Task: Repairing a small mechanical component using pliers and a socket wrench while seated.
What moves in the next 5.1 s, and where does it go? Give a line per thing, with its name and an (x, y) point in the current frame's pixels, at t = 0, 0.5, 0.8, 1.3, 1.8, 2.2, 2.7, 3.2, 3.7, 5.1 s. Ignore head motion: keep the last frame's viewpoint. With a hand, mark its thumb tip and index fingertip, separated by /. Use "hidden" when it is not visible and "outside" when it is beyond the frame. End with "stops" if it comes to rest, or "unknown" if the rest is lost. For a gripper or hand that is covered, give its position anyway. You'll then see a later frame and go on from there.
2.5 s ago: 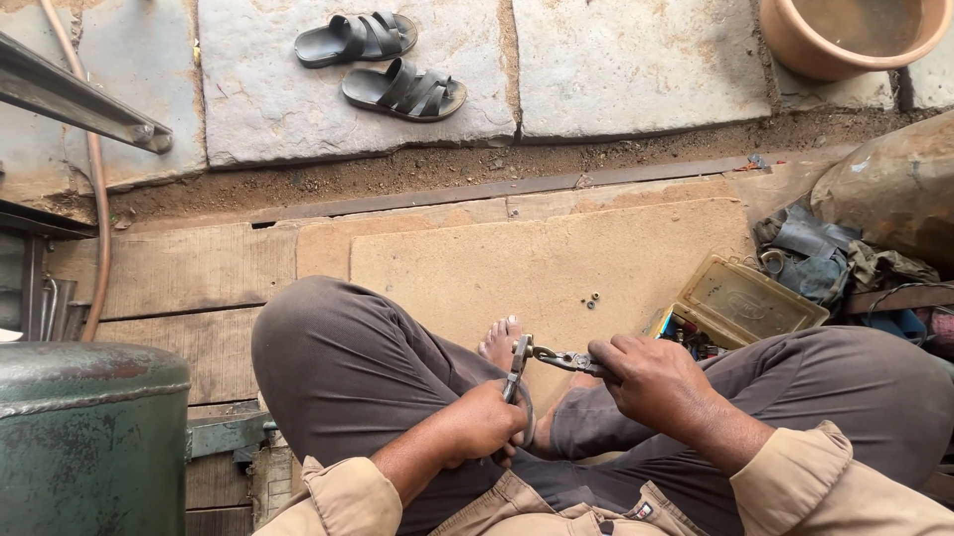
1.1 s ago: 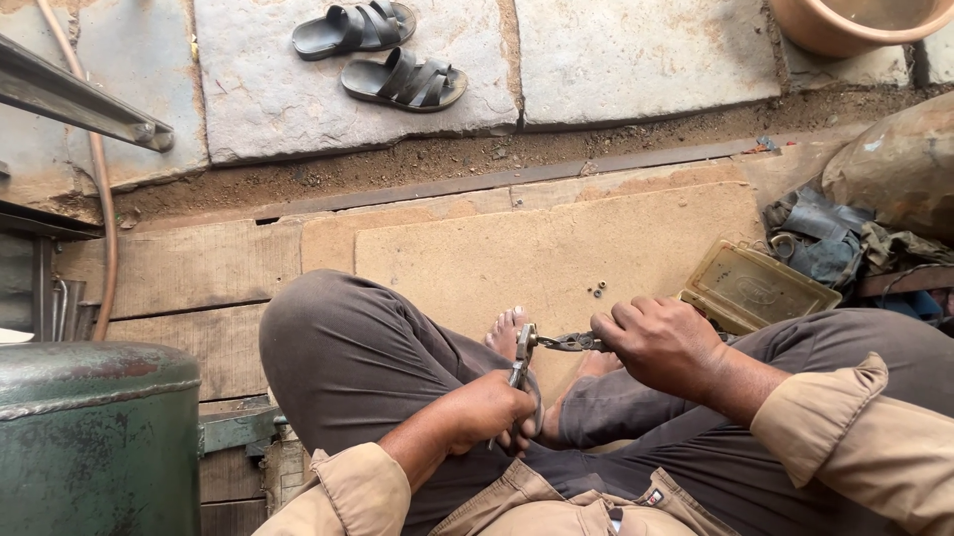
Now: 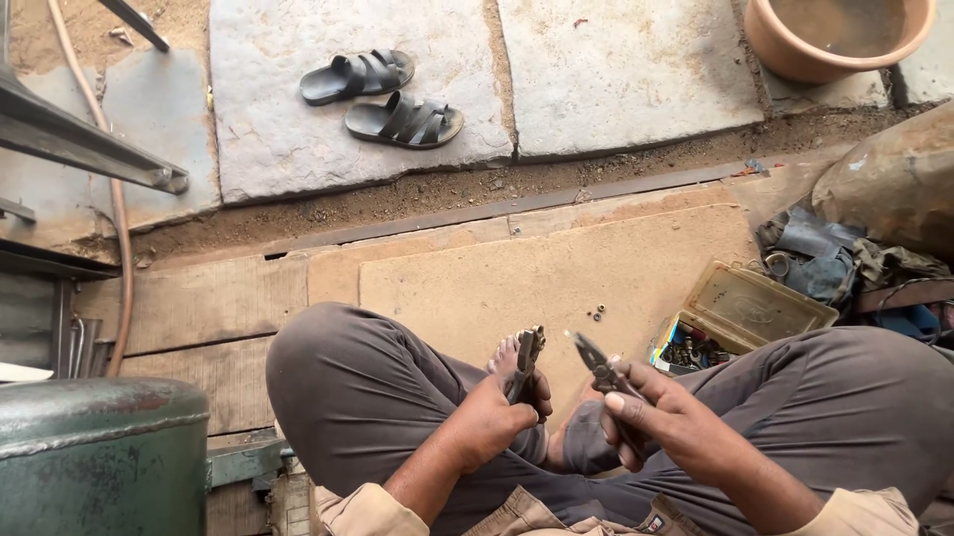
dark slip-joint pliers: (523, 369) (526, 371) (529, 378) (528, 392) (529, 393) (528, 397) (523, 373) (537, 312) (534, 315) hidden
steel combination pliers: (611, 384) (603, 390) (609, 399) (606, 408) (606, 410) (606, 411) (601, 387) (608, 353) (588, 361) hidden
small round pale metal disc: (569, 335) (559, 358) (560, 365) (560, 379) (560, 380) (559, 382) (556, 354) (589, 310) (569, 315) hidden
left hand: (534, 414)/(545, 394) (531, 410)/(540, 391) (534, 417)/(537, 404) (529, 434)/(537, 418) (525, 434)/(538, 416) (525, 438)/(535, 418) (538, 412)/(545, 379) (576, 326)/(580, 326) (568, 318)/(571, 325) unknown
right hand: (610, 393)/(594, 385) (609, 418)/(584, 386) (613, 423)/(584, 391) (602, 439)/(590, 424) (600, 441)/(586, 426) (597, 443)/(590, 421) (597, 414)/(586, 400) (570, 401)/(579, 344) (553, 396)/(577, 354) unknown

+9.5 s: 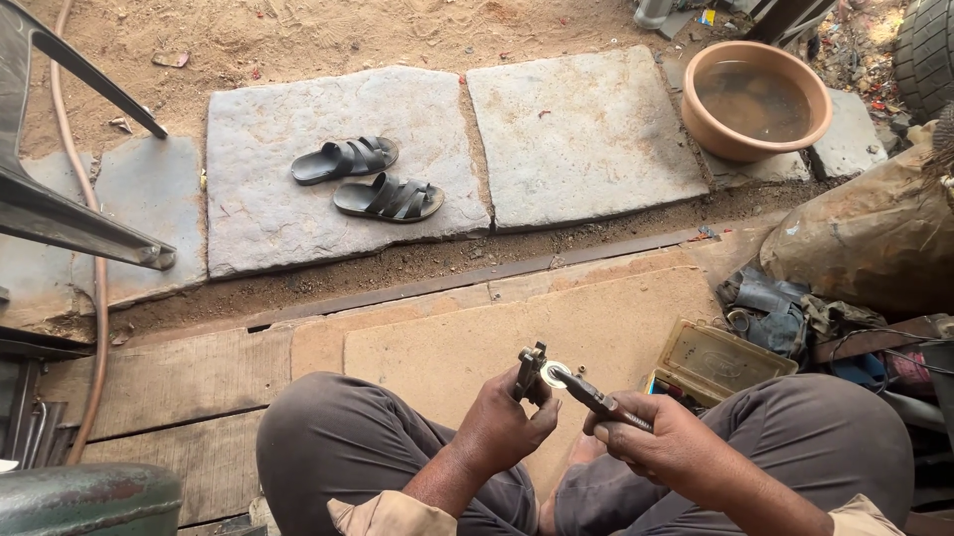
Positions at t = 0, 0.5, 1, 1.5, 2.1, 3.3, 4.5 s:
dark slip-joint pliers: (528, 375) (531, 374) (510, 410) (479, 440) (480, 434) stops
steel combination pliers: (598, 402) (602, 403) (582, 437) (556, 459) (554, 452) (554, 434) (552, 444)
small round pale metal disc: (555, 374) (559, 371) (546, 406) (508, 428) (509, 421) (504, 411) (503, 415)
left hand: (558, 404)/(544, 400) (557, 403)/(545, 399) (528, 427)/(515, 422) (508, 465)/(496, 450) (501, 463)/(493, 453) (501, 456)/(492, 451) (515, 453)/(508, 451)
right hand: (601, 432)/(590, 436) (607, 439)/(601, 439) (593, 488)/(578, 477) (562, 497)/(557, 499) (565, 489)/(564, 494) (561, 465)/(562, 443) (559, 484)/(565, 488)

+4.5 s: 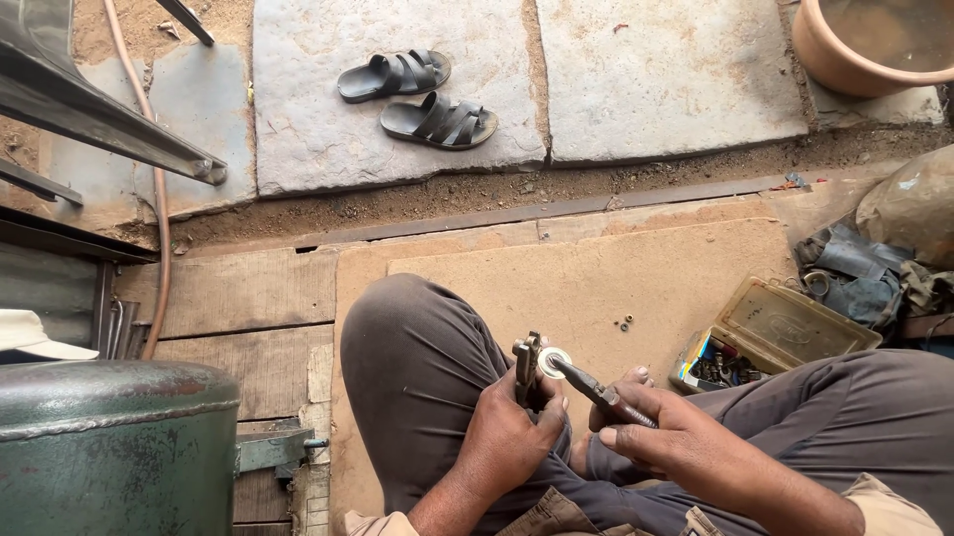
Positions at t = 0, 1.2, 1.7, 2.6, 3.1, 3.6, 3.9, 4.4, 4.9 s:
dark slip-joint pliers: (525, 372) (528, 355) (597, 341) (598, 343) (595, 348) (582, 325) (594, 338) (609, 318) (573, 320)
steel combination pliers: (602, 396) (604, 371) (638, 275) (627, 294) (626, 295) (613, 292) (617, 298) (643, 296) (640, 304)
small round pale metal disc: (553, 362) (554, 339) (619, 233) (610, 259) (606, 260) (598, 259) (607, 269) (647, 269) (632, 282)
left hand: (562, 400)/(555, 397) (565, 384)/(551, 392) (626, 376)/(617, 371) (615, 375)/(611, 375) (612, 374)/(612, 374) (602, 353)/(605, 351) (600, 366)/(598, 366) (598, 364)/(578, 323) (555, 341)/(556, 316)
right hand: (606, 437)/(610, 440) (611, 409)/(599, 404) (613, 298)/(616, 295) (605, 317)/(608, 317) (608, 315)/(602, 318) (597, 312)/(597, 303) (588, 313)/(596, 318) (602, 303)/(611, 313) (632, 313)/(629, 323)

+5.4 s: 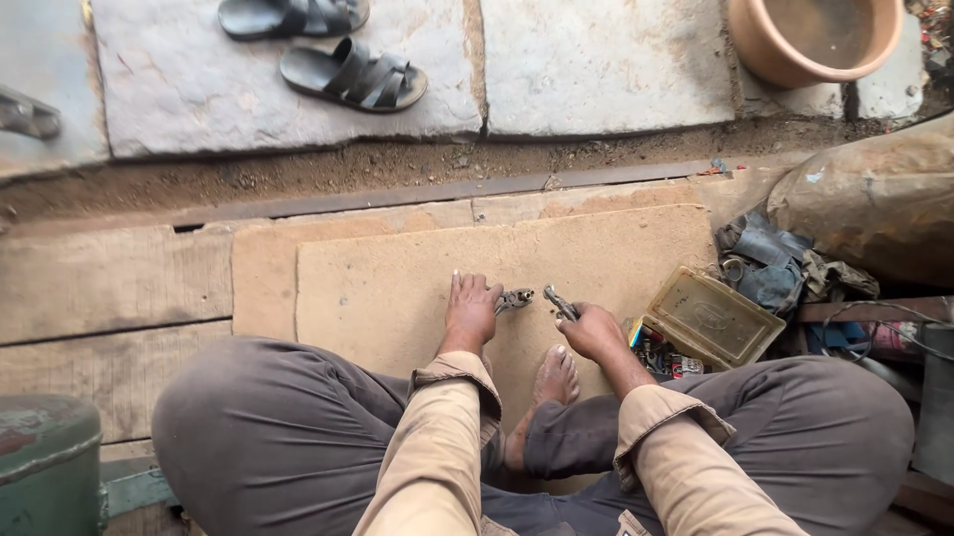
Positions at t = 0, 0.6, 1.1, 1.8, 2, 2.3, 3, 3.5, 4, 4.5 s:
steel combination pliers: (565, 308) (553, 312) (550, 306) (540, 306) (539, 303) (538, 302) (537, 302) (534, 304) (539, 308) (561, 282)
small round pale metal disc: (549, 292) (534, 303) (528, 304) (524, 304) (524, 302) (523, 301) (521, 302) (521, 304) (524, 310) (545, 276)
right hand: (557, 323)/(569, 316) (558, 324)/(563, 320) (556, 318)/(559, 310) (558, 315)/(554, 312) (561, 314)/(556, 311) (558, 309)/(555, 308) (554, 315)/(556, 305) (556, 317)/(558, 303) (561, 303)/(562, 305) (579, 296)/(577, 289)

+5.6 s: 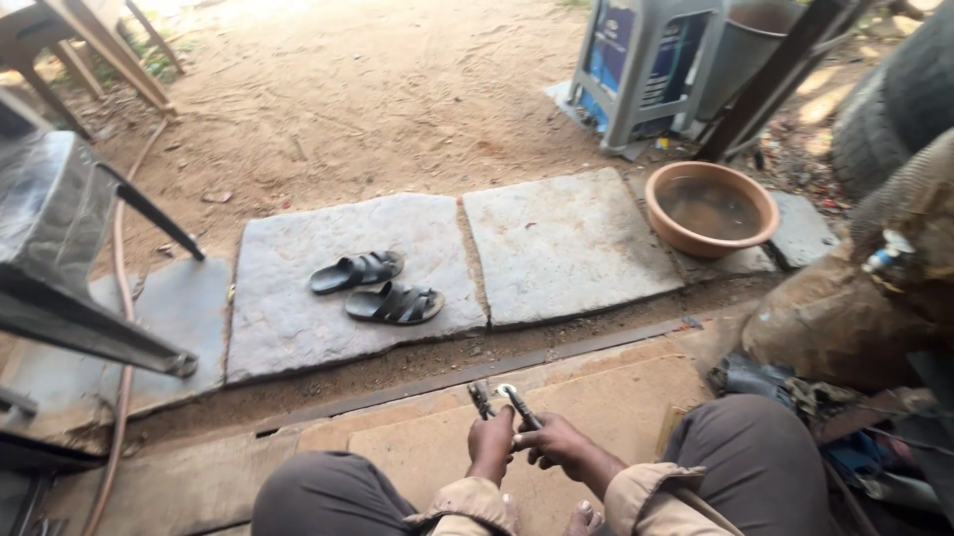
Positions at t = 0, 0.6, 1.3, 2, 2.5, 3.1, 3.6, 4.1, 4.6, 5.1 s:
dark slip-joint pliers: (483, 406) (492, 389) (497, 405) (502, 422) (507, 419) (508, 421) (511, 431) (516, 436) (510, 439) (506, 440)
steel combination pliers: (528, 418) (536, 407) (544, 418) (559, 423) (547, 418) (540, 432) (545, 442) (545, 448) stops
small round pale metal disc: (505, 390) (520, 378) (525, 389) (544, 397) (528, 389) (520, 408) (525, 420) (528, 426) (521, 430) (520, 430)
left hand: (509, 406)/(503, 427) (523, 397)/(511, 406) (527, 410)/(516, 415) (527, 439)/(512, 438) (528, 439)/(511, 435) (524, 438)/(511, 435) (524, 446)/(512, 446) (528, 455)/(516, 450) (525, 453)/(516, 452) (514, 450)/(508, 446)
right hand: (516, 438)/(520, 434) (525, 435)/(529, 429) (536, 443)/(537, 435) (549, 433)/(552, 444) (542, 428)/(542, 435) (537, 448)/(543, 455) (543, 456)/(554, 461) (542, 462)/(555, 469) (535, 465)/(550, 467) (533, 462)/(544, 468)

